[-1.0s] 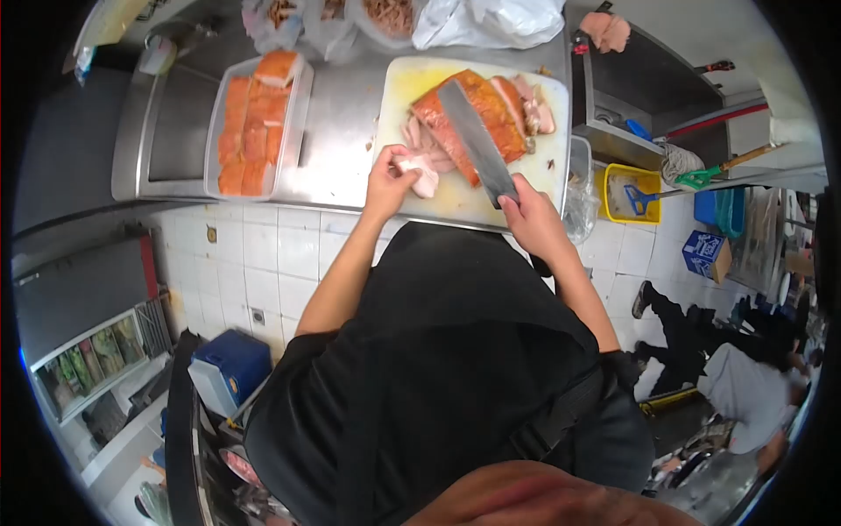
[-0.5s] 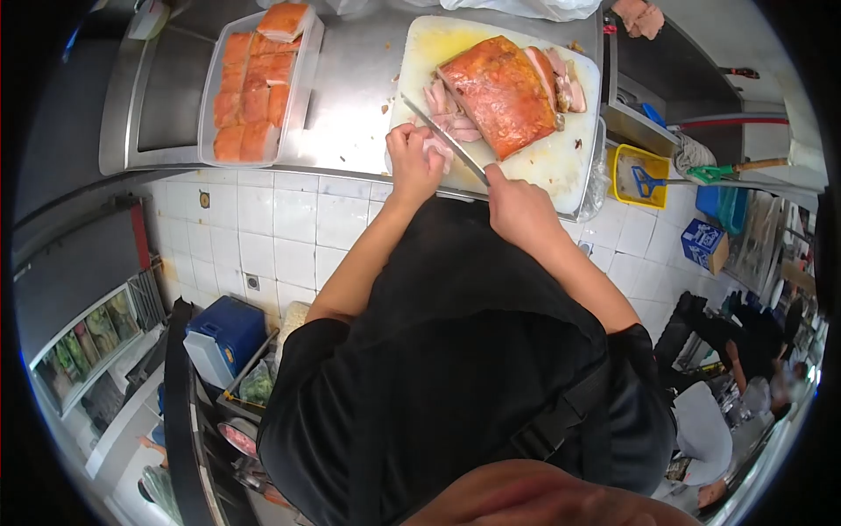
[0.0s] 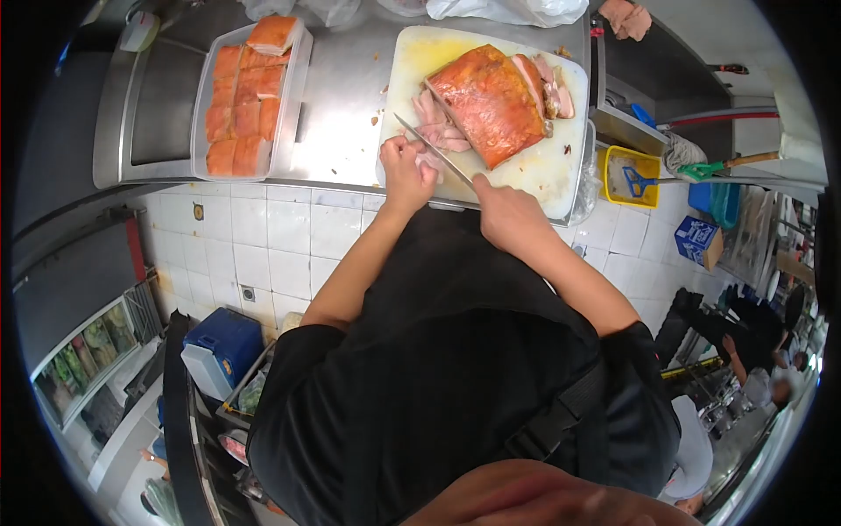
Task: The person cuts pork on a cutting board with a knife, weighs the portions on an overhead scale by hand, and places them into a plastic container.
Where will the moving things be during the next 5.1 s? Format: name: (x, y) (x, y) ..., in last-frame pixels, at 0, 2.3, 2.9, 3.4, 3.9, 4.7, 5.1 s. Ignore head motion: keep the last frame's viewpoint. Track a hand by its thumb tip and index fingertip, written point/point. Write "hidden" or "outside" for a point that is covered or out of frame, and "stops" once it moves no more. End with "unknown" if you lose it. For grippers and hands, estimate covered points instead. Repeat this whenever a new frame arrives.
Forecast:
steel cleaver: (436, 151) hidden hidden (563, 123) (441, 133) (397, 136) (394, 129)
small pork belly piece: (428, 163) hidden hidden hidden (413, 155) stops

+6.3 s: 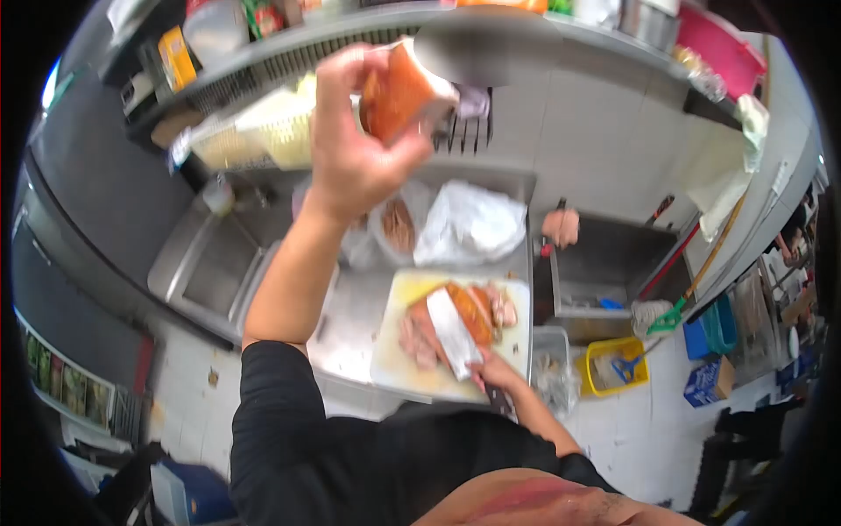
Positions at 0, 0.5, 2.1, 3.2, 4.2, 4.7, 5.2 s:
steel cleaver: (453, 334) (452, 331) (457, 327) (454, 323) (486, 315) (522, 354) (520, 351)
small pork belly piece: (405, 92) outside hidden (316, 291) (304, 288) stops
small white pork scrap: hidden hidden hidden (446, 316) (446, 316) (408, 335) hidden
left hand: (416, 124)/(382, 63) outside (247, 227)/(240, 198) (318, 289)/(315, 285) (411, 311)/(415, 301) (417, 342)/(415, 329) (434, 351)/(411, 316)
right hand: (466, 364)/(463, 357) (464, 363)/(461, 347) (466, 356)/(467, 350) (455, 355)/(457, 352) (479, 352)/(481, 348) (519, 387)/(520, 383) (532, 383)/(529, 380)

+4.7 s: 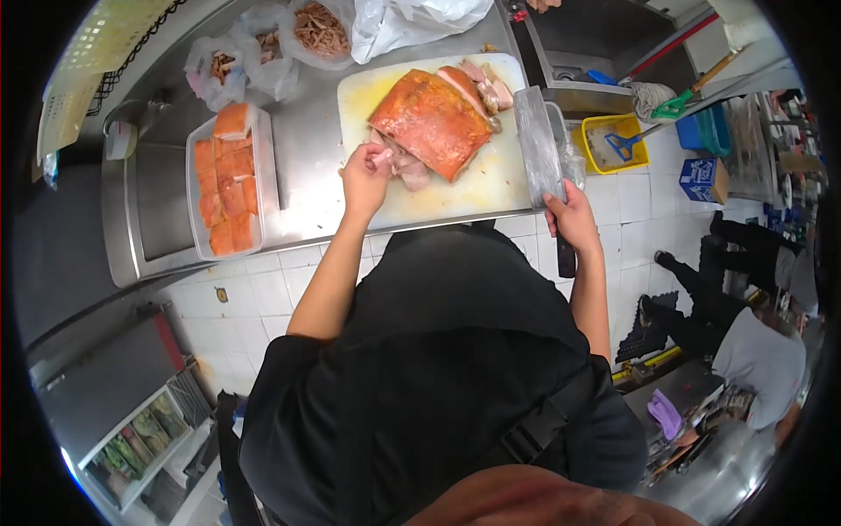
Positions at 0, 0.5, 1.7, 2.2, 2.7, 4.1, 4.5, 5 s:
steel cleaver: (539, 149) (531, 143) (520, 133) (499, 125) (495, 120) (482, 108) (536, 186) (269, 255)
bunch of pink pork trimmings: (405, 163) (399, 161) (393, 161) (361, 124) (393, 69) (377, 82) stops
left hand: (396, 163)/(388, 147) (420, 164)/(376, 131) (394, 165)/(372, 145) (366, 133)/(349, 115) (394, 79)/(384, 58) (358, 100)/(355, 82) (381, 173)/(377, 171) (374, 191)/(366, 181)
right hand: (545, 194)/(544, 188) (556, 184)/(550, 179) (544, 176)/(540, 169) (525, 168)/(520, 160) (520, 165)/(517, 159) (528, 154)/(521, 135) (551, 261)/(556, 228) (490, 249)/(457, 221)

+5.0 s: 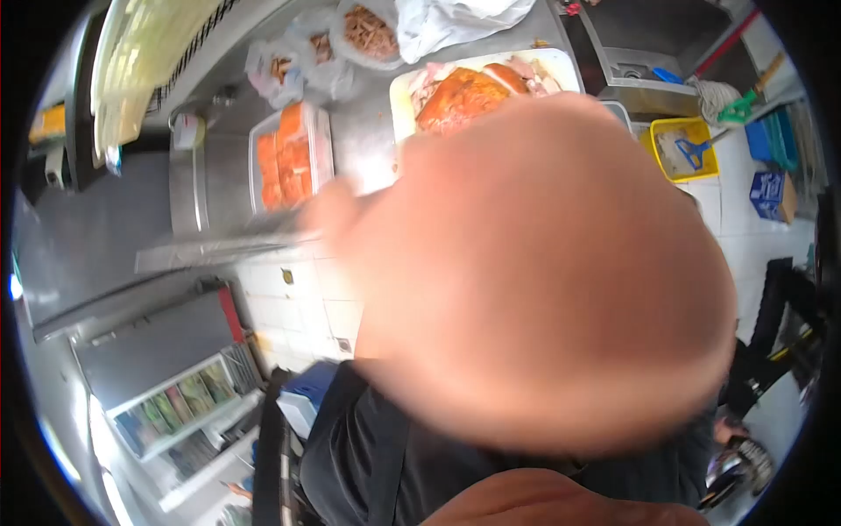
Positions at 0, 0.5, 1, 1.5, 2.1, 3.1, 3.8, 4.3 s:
steel cleaver: (230, 247) (543, 121) (512, 125) (458, 114) (460, 115) (477, 129) (493, 146) (501, 160)
large roast pork slab: (463, 101) (487, 122) (490, 149) stops
left hand: (425, 188)/(418, 178) (456, 90)/(437, 85) (447, 118)/(448, 109) (451, 125)/(454, 113) (457, 125)/(456, 112) (457, 131)/(455, 117) (458, 129)/(460, 114) (464, 118)/(469, 99)
right hand: (447, 256)/(409, 225) (582, 163)/(586, 159) (556, 180)/(560, 170) (501, 159)/(505, 152) (509, 163)/(510, 153) (514, 170)/(515, 157) (527, 206)/(528, 191) (526, 229)/(537, 217)

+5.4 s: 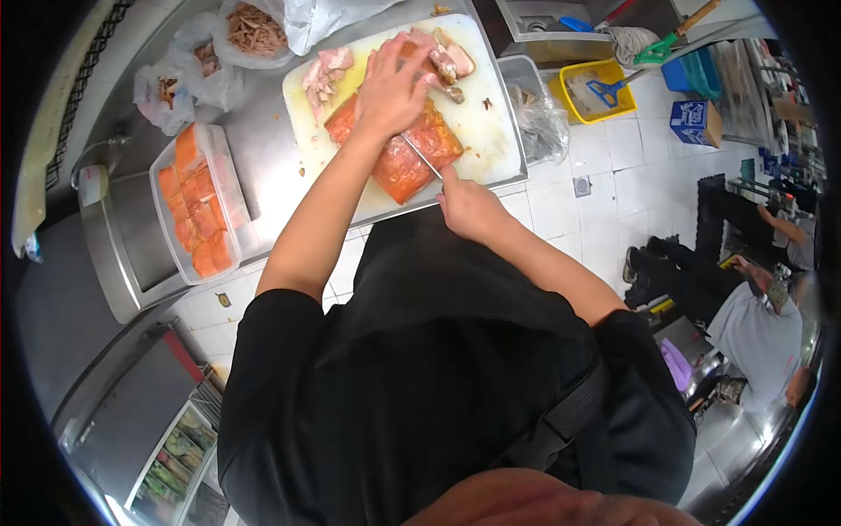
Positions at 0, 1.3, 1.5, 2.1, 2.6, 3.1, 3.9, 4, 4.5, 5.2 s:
steel cleaver: (414, 149) (362, 101) (362, 101) (388, 127) (396, 126) (435, 155) (407, 141) (386, 139) (339, 159) (344, 165)
roast pork strip: hidden hidden hidden hidden hidden (358, 120) (356, 157) (353, 159) (352, 167) (354, 169)
left hand: (434, 80)/(430, 48) (333, 102)/(327, 97) (338, 98)/(329, 93) (336, 90)/(329, 87) (345, 91)/(335, 87) (412, 151)/(337, 132) (333, 203)/(328, 167) (330, 197)/(322, 166) (344, 185)/(340, 157) (350, 197)/(343, 158)
right hand: (441, 196)/(448, 176) (415, 148)/(414, 133) (414, 151)/(413, 134) (432, 166)/(428, 151) (442, 180)/(437, 157) (489, 196)/(484, 173) (456, 181)/(455, 169) (442, 195)/(439, 183) (397, 220)/(396, 206) (392, 227)/(396, 217)

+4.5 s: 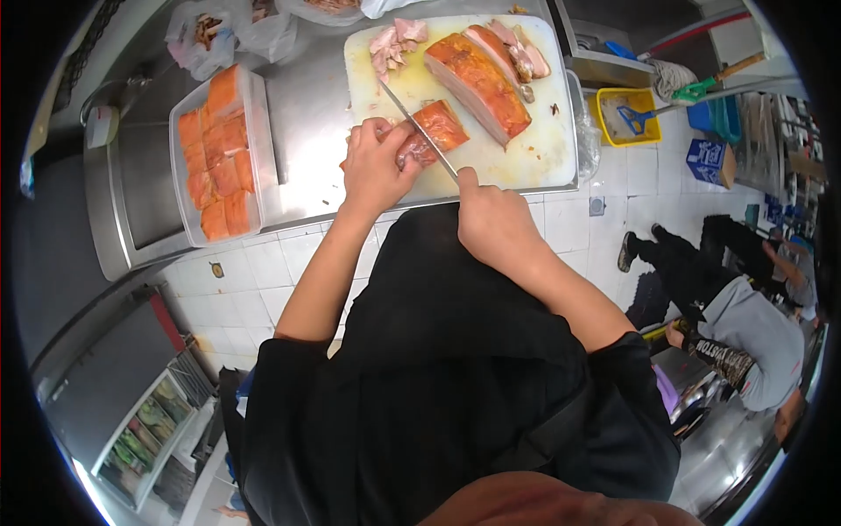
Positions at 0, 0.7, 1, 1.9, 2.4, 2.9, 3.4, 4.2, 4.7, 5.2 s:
steel cleaver: (419, 129) (425, 136) (431, 142) (446, 160) (469, 176) (510, 128) (556, 95) (560, 95) (564, 103) hidden
roast pork strip: (407, 145) (410, 147) (411, 147) (404, 144) (387, 154) stops
roast pork end chunk: hidden hidden hidden (461, 141) (478, 129) hidden hidden hidden hidden hidden
left hand: (408, 159)/(410, 129) (411, 173)/(412, 131) (412, 170)/(411, 129) (414, 166)/(406, 125) (485, 141)/(462, 99) unknown
right hand: (471, 205)/(473, 191) (467, 212)/(471, 201) (476, 213)/(475, 193) (484, 205)/(484, 195) (494, 205)/(491, 189) (547, 183)/(551, 168) (582, 156)/(582, 141) (586, 159)/(585, 136) (586, 163)/(586, 140) unknown

